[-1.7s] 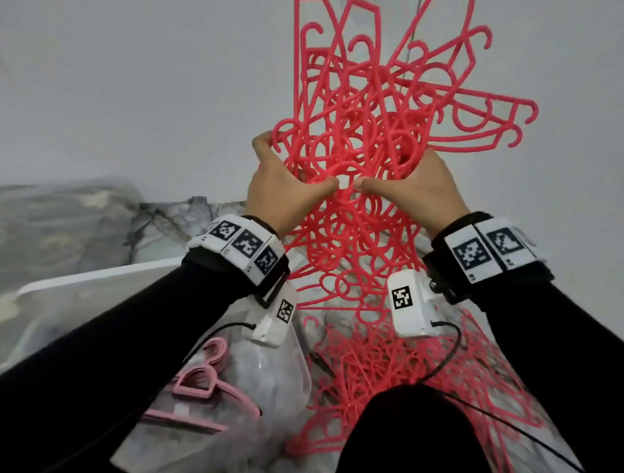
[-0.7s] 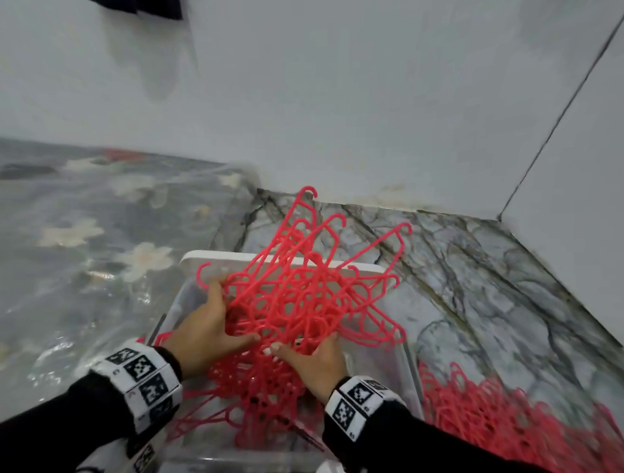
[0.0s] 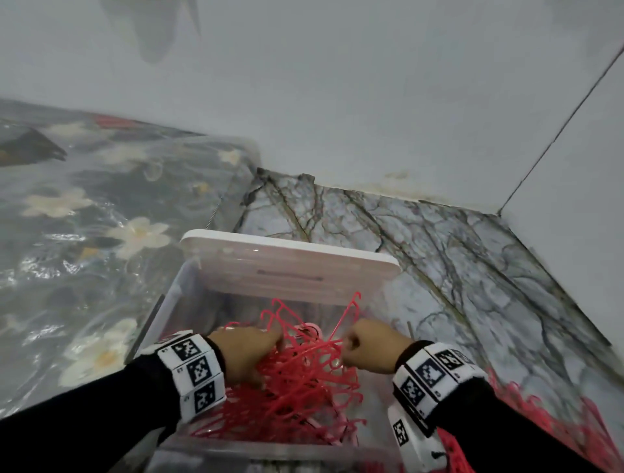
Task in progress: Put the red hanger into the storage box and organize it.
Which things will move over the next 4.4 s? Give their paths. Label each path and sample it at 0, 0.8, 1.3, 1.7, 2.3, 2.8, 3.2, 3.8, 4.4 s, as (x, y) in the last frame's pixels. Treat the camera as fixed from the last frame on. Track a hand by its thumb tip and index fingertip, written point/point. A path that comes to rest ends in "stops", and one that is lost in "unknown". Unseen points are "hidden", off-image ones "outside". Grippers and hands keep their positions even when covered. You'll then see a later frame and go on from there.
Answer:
tangled bunch of red hangers: (293, 375) (289, 355) (295, 350) (293, 348) (289, 355) (283, 355) (282, 356) (287, 360) (281, 358)
red plastic hanger: hidden (314, 308) (311, 301) (306, 301) (313, 314) (316, 317) (323, 299) (341, 287) (327, 305)
left hand: (265, 383)/(279, 344) (262, 304)/(284, 299) (268, 285)/(267, 291) (266, 272)/(284, 278) (300, 274)/(300, 278) (301, 270)/(303, 275) (291, 248)/(291, 245) (262, 331)/(266, 326) (254, 318)/(261, 322)
right hand: (344, 354)/(355, 360) (330, 308)/(322, 300) (362, 296)/(356, 301) (336, 310)/(328, 304) (307, 297)/(312, 293) (319, 287)/(329, 304) (333, 282)/(327, 282) (352, 264)/(345, 266) (334, 282)/(328, 284)

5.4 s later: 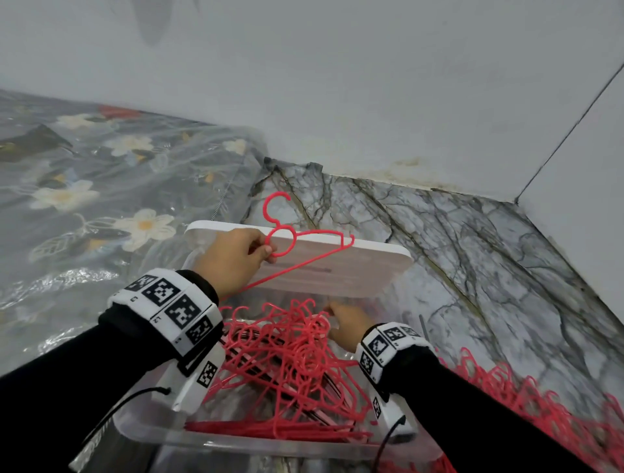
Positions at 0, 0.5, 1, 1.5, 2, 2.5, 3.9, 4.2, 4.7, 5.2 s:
red plastic hanger: (285, 254) (282, 269) (311, 310) (295, 287) (261, 264) (258, 263) (278, 247) (297, 276) (294, 263) (291, 254)
red plastic hanger: hidden hidden (318, 305) (302, 283) (263, 264) (260, 263) hidden hidden hidden hidden
red plastic hanger: hidden hidden hidden hidden hidden hidden (292, 301) (304, 289) (299, 257) (293, 244)
left hand: (268, 244)/(273, 249) (270, 251)/(272, 262) (312, 276)/(296, 295) (292, 259)/(273, 272) (253, 239)/(241, 255) (251, 237)/(240, 251) (272, 242)/(265, 245) (302, 288)/(288, 270) (287, 249)/(277, 258) (277, 235)/(275, 247)
right hand: (326, 323)/(324, 311) (312, 307)/(305, 306) (327, 253)/(324, 249) (338, 261)/(335, 254) (337, 292)/(345, 292) (341, 317)/(336, 319) (359, 270)/(344, 273) (344, 250)/(338, 260) (372, 234)/(375, 224) (313, 298)/(322, 301)

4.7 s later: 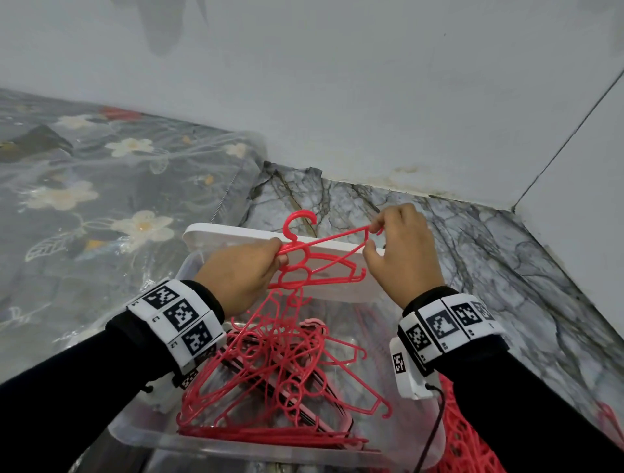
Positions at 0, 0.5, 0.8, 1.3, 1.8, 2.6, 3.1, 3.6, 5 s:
red plastic hanger: (293, 267) (289, 258) (287, 258) (286, 267) (286, 263) (280, 273) (286, 278) (290, 269) (283, 264)
red plastic hanger: (297, 261) (291, 248) (289, 248) (286, 257) (289, 256) (287, 266) (296, 269) (313, 267) hidden
left hand: (285, 253)/(275, 261) (276, 239)/(274, 251) (273, 241)/(273, 254) (271, 250)/(271, 259) (273, 247)/(272, 258) (269, 251)/(264, 266) (289, 260)/(273, 279) (276, 250)/(271, 264) (275, 245)/(266, 249)
right hand: (370, 239)/(374, 229) (310, 302)/(319, 305) (310, 303)/(318, 290) (331, 291)/(332, 274) (315, 296)/(318, 305) (331, 289)/(319, 272) (325, 273)/(325, 275) (340, 264)/(338, 262) (335, 288)/(337, 302)

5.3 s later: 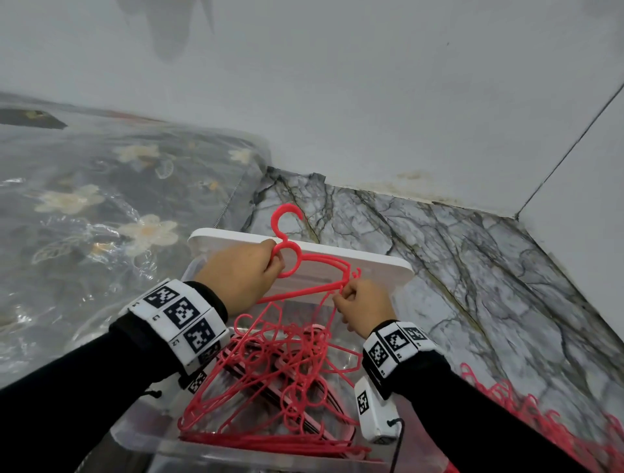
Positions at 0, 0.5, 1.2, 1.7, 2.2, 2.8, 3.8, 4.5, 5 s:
red plastic hanger: (287, 271) (272, 260) (290, 259) (291, 267) (302, 268) (307, 268) (304, 241) (289, 230) (284, 227)
red plastic hanger: (320, 327) (323, 316) (342, 278) (355, 322) (343, 268) (325, 282) (313, 224) (295, 207) (283, 208)
left hand: (278, 253)/(273, 261) (261, 236)/(252, 249) (303, 257)/(281, 259) (294, 261)/(280, 265) (308, 256)/(299, 267) (306, 245)/(309, 258) (298, 228)/(297, 240) (288, 218)/(276, 244) (292, 228)/(283, 246)
right hand: (333, 294)/(339, 304) (359, 266)/(355, 267) (403, 222)/(398, 217) (366, 269)/(359, 273) (418, 218)/(414, 215) (349, 265)/(347, 254) (299, 314)/(304, 304) (297, 312)/(296, 315) (299, 309)/(308, 303)

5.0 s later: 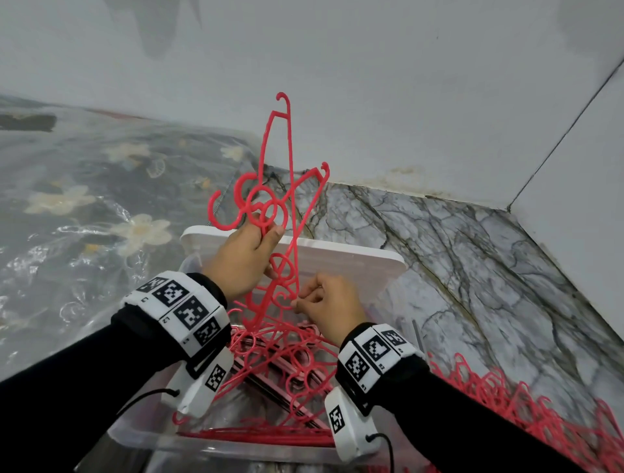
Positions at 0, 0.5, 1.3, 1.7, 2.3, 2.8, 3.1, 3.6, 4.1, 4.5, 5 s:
red plastic hanger: (275, 222) (280, 225) (286, 235) (273, 242) (270, 235) (276, 244) (299, 256) (309, 257) (286, 232) (285, 222) (269, 232)
red plastic hanger: (273, 203) (273, 208) (291, 217) (283, 240) hidden hidden hidden hidden hidden hidden hidden
red plastic hanger: hidden hidden (305, 332) (307, 296) (309, 304) (328, 293) (326, 266) (314, 260) hidden hidden hidden
red plastic hanger: hidden hidden hidden hidden hidden hidden hidden hidden hidden (270, 348) (301, 312)
left hand: (282, 223)/(274, 241) (290, 239)/(287, 241) (283, 224)/(280, 234) (274, 221)/(254, 242) (262, 222)/(253, 219) (288, 233)/(268, 238) (312, 259)/(298, 250) (312, 243)/(311, 243) (282, 212)/(276, 224) (280, 212)/(272, 246) (279, 222)/(261, 222)
right hand: (292, 303)/(300, 297) (296, 303)/(299, 307) (327, 322)/(310, 323) (326, 304)/(322, 304) (315, 303)/(313, 302) (302, 297)/(307, 308) (314, 263)/(317, 269) (304, 290)/(305, 292) (268, 335)/(270, 328) (260, 334)/(265, 334) (317, 298)/(320, 303)

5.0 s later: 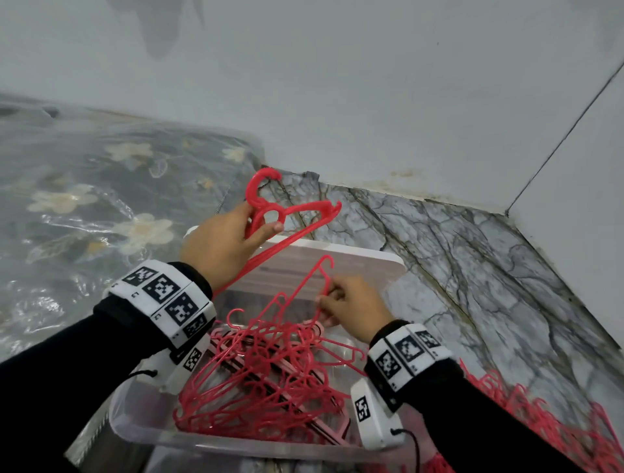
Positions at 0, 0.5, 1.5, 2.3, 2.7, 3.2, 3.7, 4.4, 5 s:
red plastic hanger: (273, 232) (285, 248) (307, 257) (311, 252) (307, 250) (283, 253) (266, 237) (275, 243) (304, 274)
red plastic hanger: (302, 312) (331, 307) (336, 270) (319, 256) hidden hidden hidden hidden hidden
red plastic hanger: hidden hidden hidden (267, 379) (285, 377) (313, 347) (331, 296) (295, 303) (312, 280)
left hand: (282, 223)/(265, 223) (288, 228)/(279, 236) (318, 261)/(308, 243) (313, 245)/(309, 247) (310, 241)/(302, 233) (283, 238)/(265, 238) (272, 222)/(263, 228) (283, 232)/(265, 243) (311, 269)/(301, 265)
right hand: (318, 298)/(321, 303) (330, 272)/(342, 275) (381, 223)/(380, 235) (255, 348)/(262, 341) (271, 327)/(266, 323) (304, 301)/(304, 301) (343, 258)/(341, 252) (313, 274)/(313, 276) (321, 255)/(322, 251)

